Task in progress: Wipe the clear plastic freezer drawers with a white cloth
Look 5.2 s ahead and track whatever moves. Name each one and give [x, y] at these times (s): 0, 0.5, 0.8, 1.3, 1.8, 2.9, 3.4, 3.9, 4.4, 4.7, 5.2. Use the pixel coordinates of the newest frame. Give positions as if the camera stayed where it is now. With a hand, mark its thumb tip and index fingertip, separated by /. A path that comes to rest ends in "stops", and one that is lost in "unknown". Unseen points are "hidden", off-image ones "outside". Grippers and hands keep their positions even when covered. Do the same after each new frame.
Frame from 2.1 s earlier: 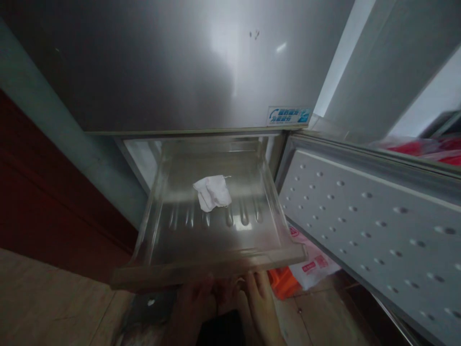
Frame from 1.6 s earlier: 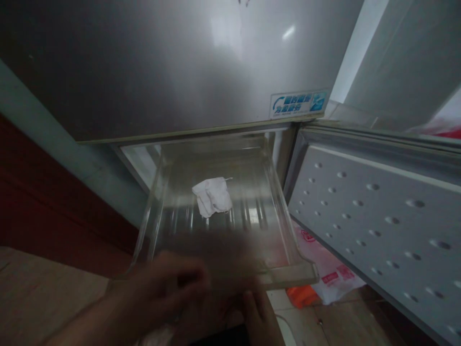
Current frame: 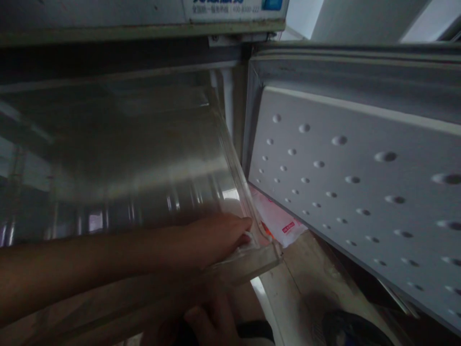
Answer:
white cloth: [245, 240] [246, 251] [240, 250] [252, 244] [256, 237] [252, 241] [246, 247] [240, 243] [240, 243] [238, 239] [237, 240]
left hand: [245, 243]/[241, 247] [236, 254]/[242, 268] [235, 248]/[236, 257] [238, 240]/[244, 255] [247, 237]/[250, 244] [245, 241]/[246, 252] [240, 241]/[236, 253] [239, 239]/[235, 244] [236, 236]/[235, 247] [233, 235]/[235, 242] [237, 238]/[235, 247]

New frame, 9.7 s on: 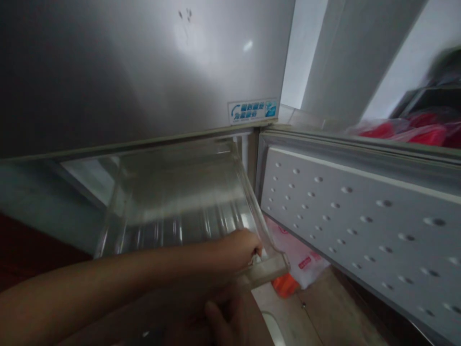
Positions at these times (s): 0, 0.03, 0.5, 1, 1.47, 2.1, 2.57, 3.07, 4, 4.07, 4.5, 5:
white cloth: [256, 258] [256, 259] [264, 249] [270, 240] [272, 242] [267, 243] [246, 253] [241, 252] [243, 254] stops
clear plastic freezer drawer: [179, 232] [179, 232] [183, 222] [185, 219] stops
left hand: [249, 261]/[258, 262] [250, 260]/[258, 262] [256, 251]/[264, 259] [267, 249]/[269, 255] [266, 244]/[273, 254] [253, 243]/[264, 252] [247, 246]/[246, 254] [245, 245]/[253, 260] [246, 245]/[252, 260] [246, 245]/[248, 258] [246, 246]/[248, 257] [247, 247]/[245, 255]

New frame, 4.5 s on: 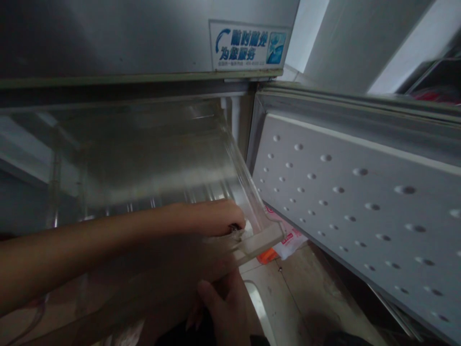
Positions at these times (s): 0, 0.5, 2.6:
white cloth: [228, 238] [231, 239] [200, 235]
clear plastic freezer drawer: [156, 200] [156, 200] [133, 221]
left hand: [232, 229]/[233, 240] [233, 231]/[230, 240] [195, 231]/[200, 243]
right hand: [198, 278]/[204, 270] [201, 279]/[207, 271] [172, 289]/[180, 279]

